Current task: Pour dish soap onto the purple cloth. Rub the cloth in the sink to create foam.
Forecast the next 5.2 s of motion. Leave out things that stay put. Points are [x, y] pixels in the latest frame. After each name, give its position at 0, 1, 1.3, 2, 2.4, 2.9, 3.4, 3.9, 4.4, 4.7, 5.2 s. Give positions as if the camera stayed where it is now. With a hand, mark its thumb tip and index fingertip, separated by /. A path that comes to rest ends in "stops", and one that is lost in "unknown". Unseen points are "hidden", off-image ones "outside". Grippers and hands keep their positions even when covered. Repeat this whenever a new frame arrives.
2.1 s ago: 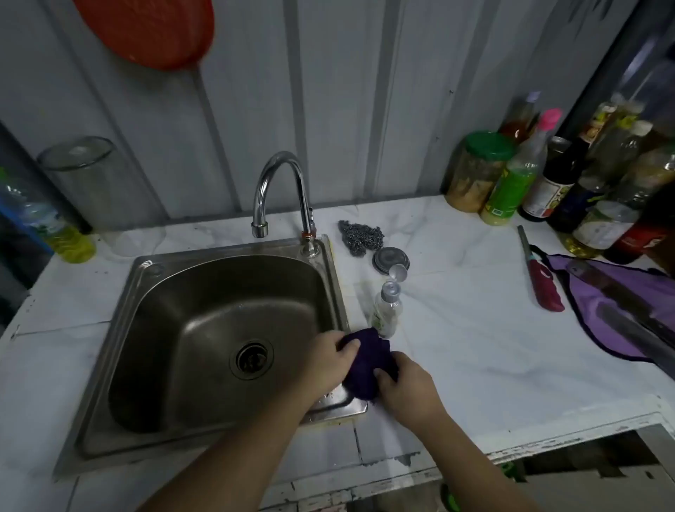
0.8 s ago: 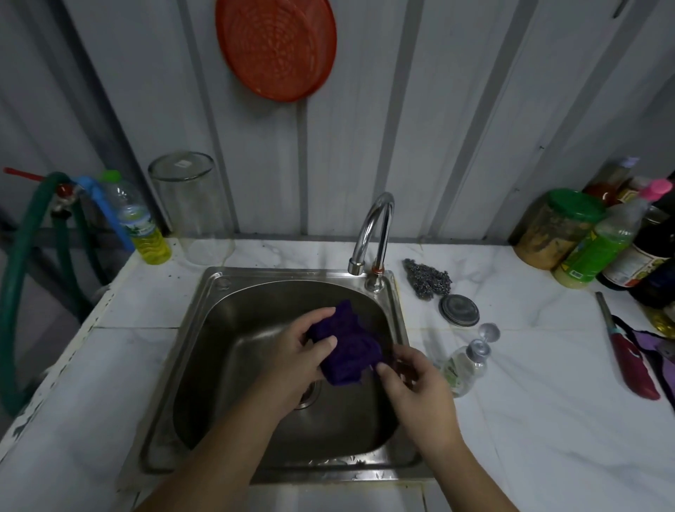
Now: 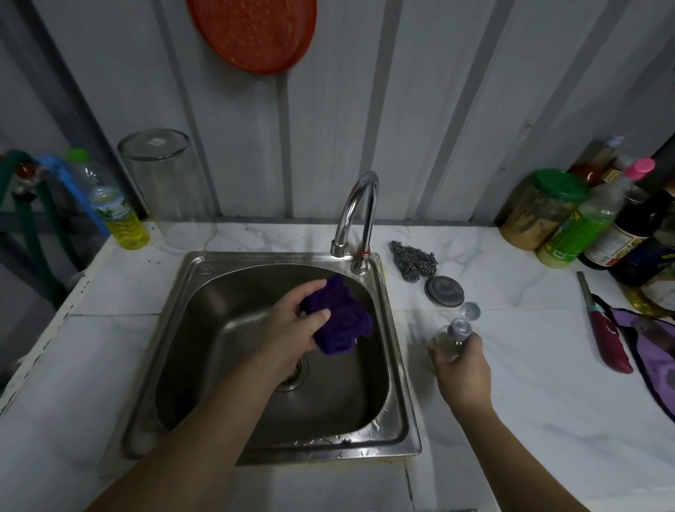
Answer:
purple cloth: [339, 316] [315, 319] [314, 320] [314, 319] [315, 318] [322, 322] [328, 324] [328, 325] [304, 312] [297, 320] [311, 300]
small clear dish soap bottle with flip cap: [451, 340] [352, 251] [352, 250] [352, 250] [377, 270] [453, 345] [445, 349] stops
left hand: [328, 317]/[329, 284] [305, 320]/[302, 286] [304, 320]/[301, 287] [305, 320]/[303, 286] [305, 319]/[303, 285] [313, 322]/[311, 288] [319, 325]/[317, 291] [322, 321]/[317, 289] [282, 296]/[295, 291] [277, 283]/[304, 292] [292, 272]/[311, 280]
right hand: [429, 343]/[449, 341] [366, 246]/[350, 240] [368, 242]/[351, 237] [366, 246]/[347, 236] [379, 289]/[384, 261] [438, 339]/[455, 350] [432, 346]/[446, 350] [341, 371]/[353, 319] [314, 306]/[309, 292] [322, 332]/[305, 318] [322, 288]/[320, 278]

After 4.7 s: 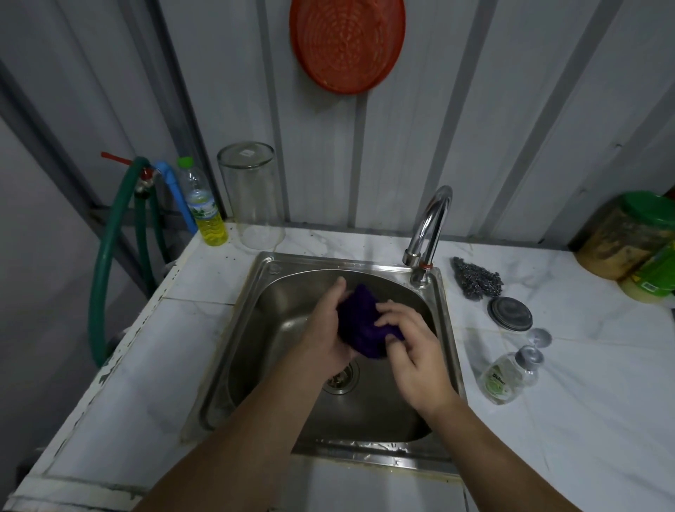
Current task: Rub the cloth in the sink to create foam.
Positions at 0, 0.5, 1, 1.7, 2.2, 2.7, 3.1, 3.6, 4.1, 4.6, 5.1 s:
purple cloth: [365, 322] [380, 305] [375, 322] [364, 319] [351, 316] [350, 328] [364, 322] [367, 318] [372, 321] stops
left hand: [348, 285]/[371, 297] [362, 277]/[379, 286] [361, 278]/[377, 297] [355, 277]/[364, 292] [354, 278]/[366, 287] [353, 277]/[360, 291] [358, 282]/[365, 291] [361, 278]/[369, 288] [363, 282]/[374, 293] [366, 289]/[374, 296] [369, 281]/[378, 292]
right hand: [390, 336]/[374, 321] [392, 294]/[391, 285] [386, 272]/[383, 303] [374, 277]/[364, 309] [361, 274]/[355, 309] [352, 277]/[353, 308] [370, 270]/[363, 299] [374, 272]/[372, 299] [378, 275]/[371, 303] [382, 279]/[378, 305] [387, 282]/[379, 307]

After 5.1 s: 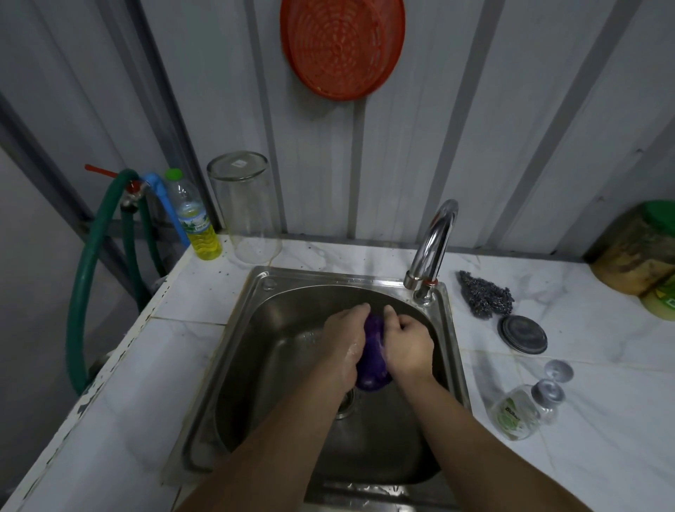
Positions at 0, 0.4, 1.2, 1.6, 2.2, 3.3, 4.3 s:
purple cloth: [372, 354] [359, 335] [354, 346] [355, 357] [351, 358] [344, 325] [357, 349]
left hand: [367, 304]/[378, 316] [337, 297]/[353, 309] [351, 314]/[361, 324] [354, 322]/[360, 331] [356, 315]/[361, 326] [339, 308]/[349, 320] [358, 312]/[366, 323]
right hand: [388, 304]/[379, 332] [363, 320]/[374, 322] [356, 310]/[358, 342] [364, 300]/[364, 333] [356, 299]/[359, 333] [338, 314]/[345, 350] [376, 304]/[364, 330]

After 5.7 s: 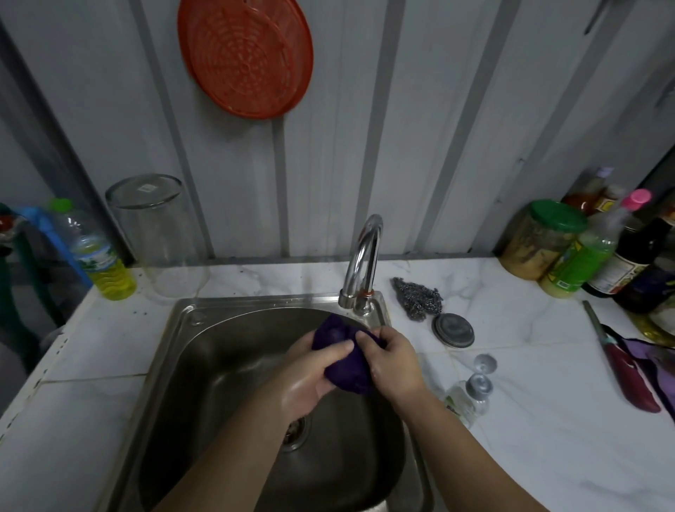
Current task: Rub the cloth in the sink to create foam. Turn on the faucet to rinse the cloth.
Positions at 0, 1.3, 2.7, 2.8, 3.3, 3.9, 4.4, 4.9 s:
purple cloth: [345, 354] [351, 333] [331, 358] [331, 359] [335, 350] [337, 362] [338, 353] [329, 357]
left hand: [350, 347]/[351, 334] [344, 317]/[338, 291] [323, 337]/[330, 331] [319, 340]/[326, 333] [329, 334]/[334, 339] [339, 329]/[347, 332] [367, 351]/[351, 342] [348, 379]/[340, 372]
right hand: [355, 335]/[360, 348] [379, 265]/[374, 276] [345, 343]/[347, 344] [348, 344]/[350, 344] [343, 332]/[344, 320] [332, 328]/[333, 331] [335, 315]/[332, 318] [318, 325]/[317, 325]

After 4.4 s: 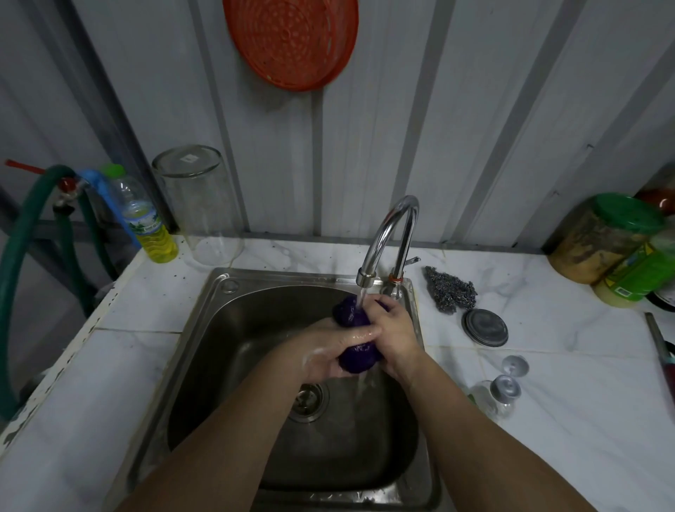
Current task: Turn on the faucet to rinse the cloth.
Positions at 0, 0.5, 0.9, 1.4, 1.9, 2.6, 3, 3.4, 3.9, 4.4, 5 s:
purple cloth: [358, 336] [349, 338] [358, 320] [361, 313] [353, 322] [354, 318] [350, 319] [351, 340] [343, 326] [355, 334] [345, 327]
left hand: [387, 337]/[373, 326] [366, 362]/[359, 354] [371, 315]/[359, 310] [340, 300]/[354, 298] [363, 295]/[366, 301] [348, 303]/[347, 294] [339, 292]/[354, 312] [347, 316]/[359, 319] [329, 290]/[340, 310] [348, 308]/[361, 311] [340, 302]/[365, 314]
right hand: [358, 297]/[355, 300] [340, 305]/[339, 305] [373, 288]/[363, 298] [361, 299]/[370, 290] [361, 292]/[356, 291] [353, 319]/[371, 309] [329, 325]/[336, 329] [355, 295]/[352, 313] [349, 326]/[347, 319] [372, 289]/[367, 311] [337, 292]/[340, 312]

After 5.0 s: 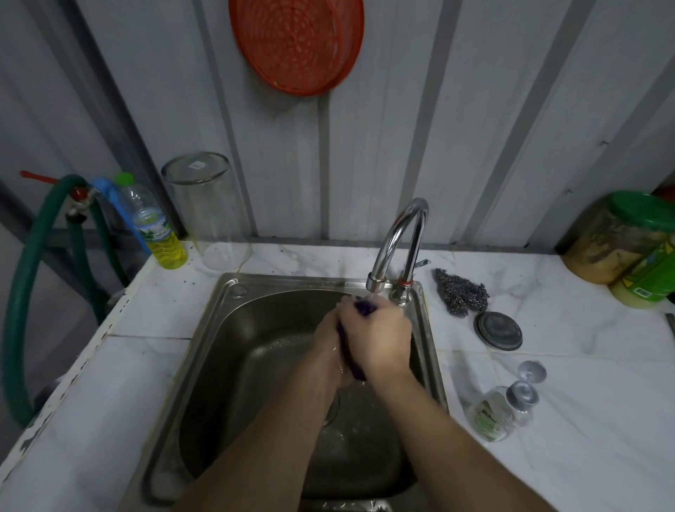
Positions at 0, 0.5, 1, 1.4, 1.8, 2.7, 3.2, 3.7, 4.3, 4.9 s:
purple cloth: [355, 333] [355, 334] [368, 347] [360, 314] [357, 330] [359, 318] [367, 330] [353, 335] [370, 348] [370, 338]
left hand: [349, 306]/[375, 319] [344, 298]/[355, 309] [364, 319]/[374, 325] [341, 294]/[334, 289] [342, 300]/[360, 314] [359, 297]/[364, 304] [357, 307]/[359, 306] [348, 310]/[363, 316] [341, 314]/[365, 354] [361, 287]/[395, 325]
right hand: [346, 297]/[350, 317] [358, 307]/[351, 331] [379, 302]/[375, 316] [374, 308]/[382, 290] [333, 341]/[345, 322] [340, 313]/[343, 324] [381, 300]/[375, 311] [354, 295]/[354, 314] [368, 302]/[357, 315] [378, 299]/[380, 302]

